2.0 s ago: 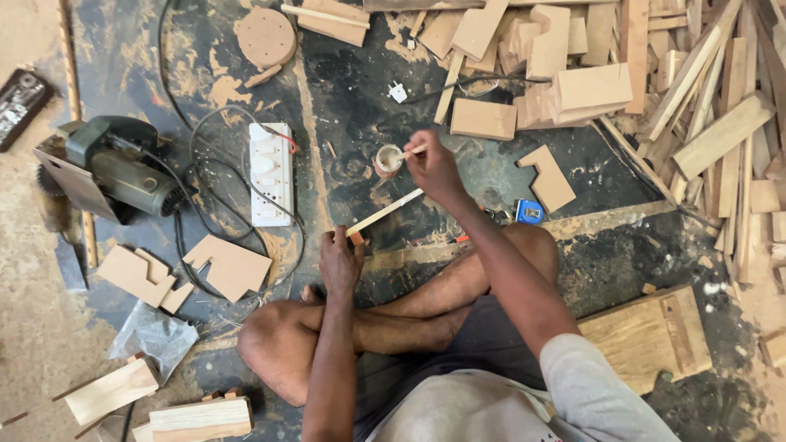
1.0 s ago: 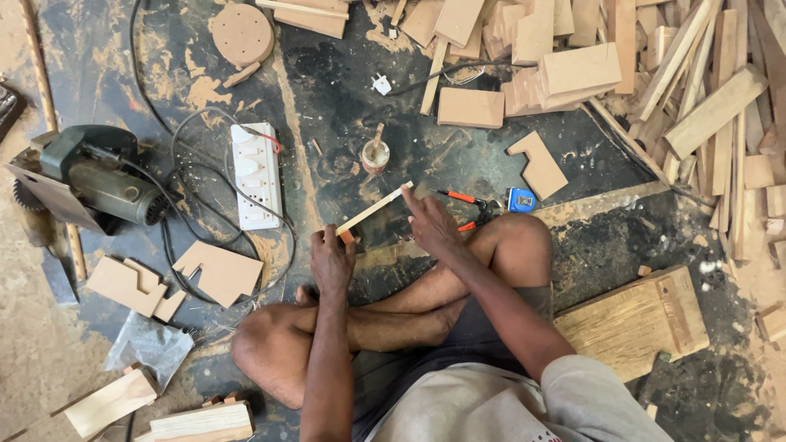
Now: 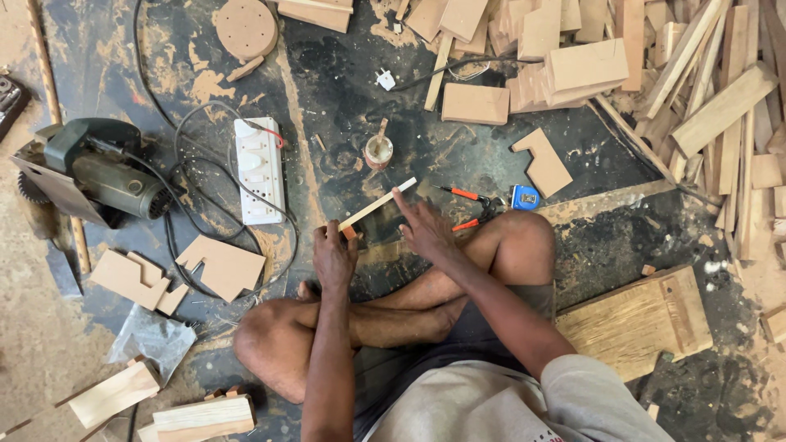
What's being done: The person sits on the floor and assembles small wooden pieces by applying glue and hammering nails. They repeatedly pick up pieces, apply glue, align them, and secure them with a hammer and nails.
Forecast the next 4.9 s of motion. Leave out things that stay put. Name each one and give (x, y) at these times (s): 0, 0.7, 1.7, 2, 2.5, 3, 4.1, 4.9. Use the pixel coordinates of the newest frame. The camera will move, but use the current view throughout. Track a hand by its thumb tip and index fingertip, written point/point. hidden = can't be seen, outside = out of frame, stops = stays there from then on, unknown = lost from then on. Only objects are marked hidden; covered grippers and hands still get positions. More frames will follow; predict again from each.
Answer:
pale wooden board with orange block: (377, 204) (376, 204) (372, 207) (376, 207) (373, 207) (375, 205) (360, 232) (354, 238)
notched brown MDF piece: (226, 265) (226, 265) (226, 265) (226, 265) (226, 265) (226, 254) (361, 198) (368, 192)
left hand: (355, 240)/(337, 221) (356, 239)/(336, 222) (354, 239)/(337, 221) (351, 243)/(333, 221) (304, 255)/(277, 234) (263, 272)/(221, 256) (372, 236)/(363, 213) (378, 231)/(370, 208)
right hand: (402, 230)/(398, 188) (391, 222)/(394, 183) (380, 160)/(395, 143) (423, 194)/(430, 159) (408, 191)/(413, 150) (412, 190)/(415, 151) (393, 216)/(402, 173) (393, 219)/(399, 179)

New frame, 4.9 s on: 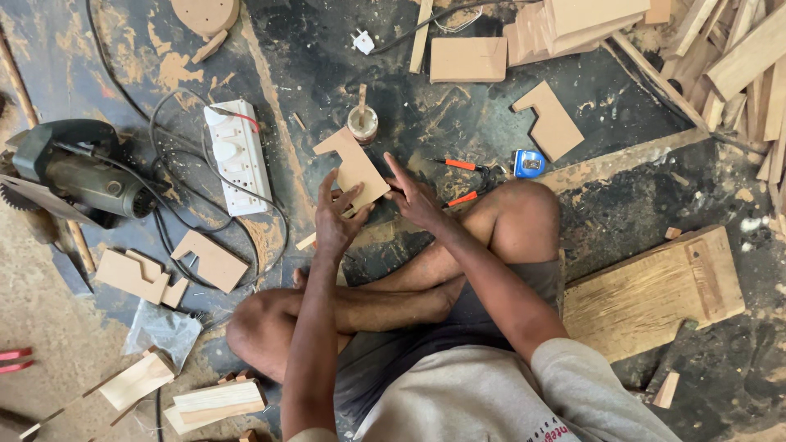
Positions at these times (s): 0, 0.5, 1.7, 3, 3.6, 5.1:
pale wooden board with orange block: (348, 217) (344, 215) (346, 212) (365, 183) (370, 180) (340, 215)
notched brown MDF piece: (356, 168) (356, 167) (360, 163) (369, 142) (371, 140) (356, 165)
left hand: (371, 208)/(360, 185) (371, 208)/(362, 185) (375, 206)/(366, 180) (223, 333)/(209, 334) (192, 285)/(180, 284) (363, 209)/(360, 207)
right hand: (388, 193)/(390, 150) (397, 182)/(419, 146) (393, 180)/(421, 141) (402, 157)/(425, 113) (402, 156)/(427, 112) (390, 181)/(411, 145)

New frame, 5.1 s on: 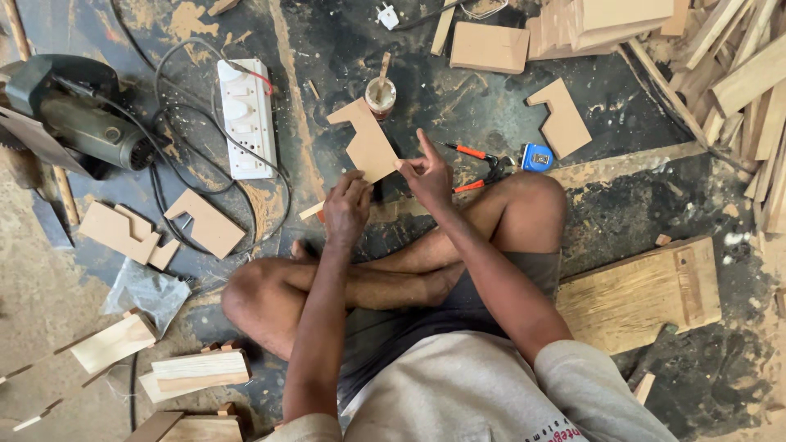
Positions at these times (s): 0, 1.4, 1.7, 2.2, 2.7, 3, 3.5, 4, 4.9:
pale wooden board with orange block: (344, 192) (330, 205) (330, 206) (328, 208) (330, 207) (330, 206) (328, 207) (333, 204) (333, 203)
left hand: (369, 187)/(366, 185) (369, 176)/(371, 170) (368, 179)/(367, 170) (367, 181)/(365, 172) (368, 179)/(369, 175) (369, 178)/(369, 173) (373, 177)/(376, 174) (378, 178)/(383, 175) (378, 180)/(383, 176)
right hand: (398, 163)/(422, 129) (392, 169)/(413, 136) (392, 172)/(413, 138) (390, 173)/(412, 140) (389, 173)/(411, 140) (391, 173)/(412, 140) (389, 175)/(412, 142) (390, 172)/(412, 139) (469, 176)/(474, 139)

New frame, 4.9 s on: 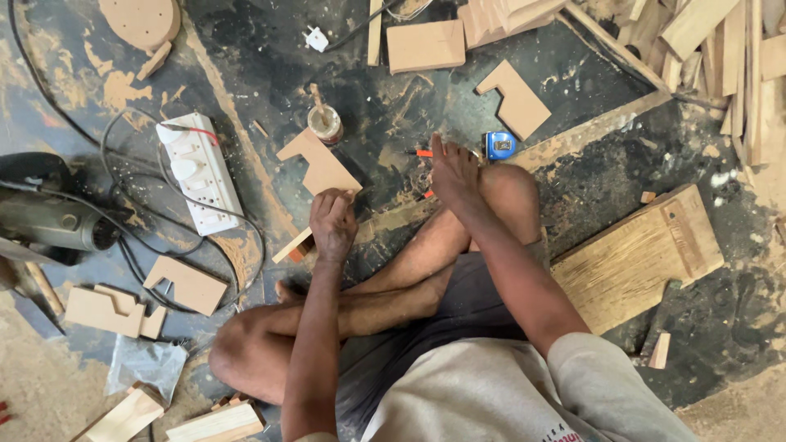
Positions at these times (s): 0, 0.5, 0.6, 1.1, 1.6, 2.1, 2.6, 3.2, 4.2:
hammer with wooden handle: hidden hidden hidden (568, 219) (415, 193) (386, 188) (390, 189) (380, 189) (379, 190)
right hand: (440, 172)/(437, 134) (471, 150)/(479, 117) (532, 149)/(542, 139) (556, 228)/(591, 204) (431, 226)/(434, 183) (410, 215)/(401, 186) (406, 212)/(400, 181) (407, 215)/(394, 182) (397, 215)/(390, 180)

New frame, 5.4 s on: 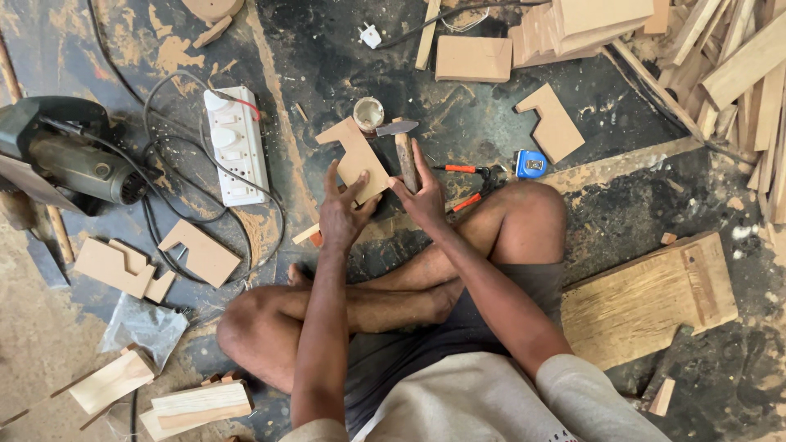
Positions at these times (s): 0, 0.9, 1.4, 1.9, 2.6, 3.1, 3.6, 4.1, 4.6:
hammer with wooden handle: (404, 150) (404, 154) (397, 161) (400, 159) (409, 184) (412, 183) (404, 187) (416, 187) (435, 181)
right hand: (390, 180)/(416, 139) (391, 182)/(415, 142) (388, 186)/(407, 144) (393, 187)/(411, 144) (419, 211)/(418, 176) (419, 206)/(419, 173) (421, 215)/(417, 183) (421, 215)/(424, 180) (433, 210)/(446, 181)

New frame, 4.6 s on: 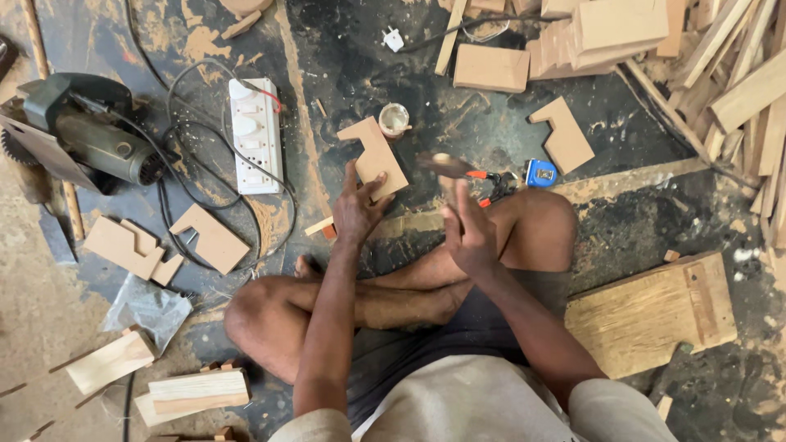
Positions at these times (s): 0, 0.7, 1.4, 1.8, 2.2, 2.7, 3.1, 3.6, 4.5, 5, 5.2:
pale wooden board with orange block: (328, 222) (329, 222) (328, 221) (328, 220) (329, 219) (362, 215) (396, 236) (396, 246) (359, 216) (355, 220) (354, 220)
notched brown MDF piece: (376, 158) (376, 158) (377, 158) (376, 157) (378, 157) (368, 165) (378, 175) (377, 187) (377, 166) (380, 166) (383, 162)
hammer with wooden handle: (450, 183) (441, 181) (422, 188) (416, 188) (434, 184) (450, 181) (452, 160) (456, 165) (428, 159) stops
left hand: (391, 198)/(383, 177) (391, 200)/(384, 180) (391, 199)/(385, 178) (391, 198)/(384, 179) (392, 199)/(384, 177) (382, 191)/(370, 170) (385, 214)/(374, 187) (393, 238)/(376, 199) (383, 211)/(355, 165) (382, 210)/(358, 167) (388, 204)/(362, 161)
right hand: (446, 211)/(461, 183) (444, 209)/(455, 176) (431, 216)/(429, 186) (427, 216)/(430, 183) (432, 211)/(441, 180) (438, 211)/(463, 172) (401, 217)/(470, 149) (434, 208)/(473, 152) (410, 189)/(440, 150) stops

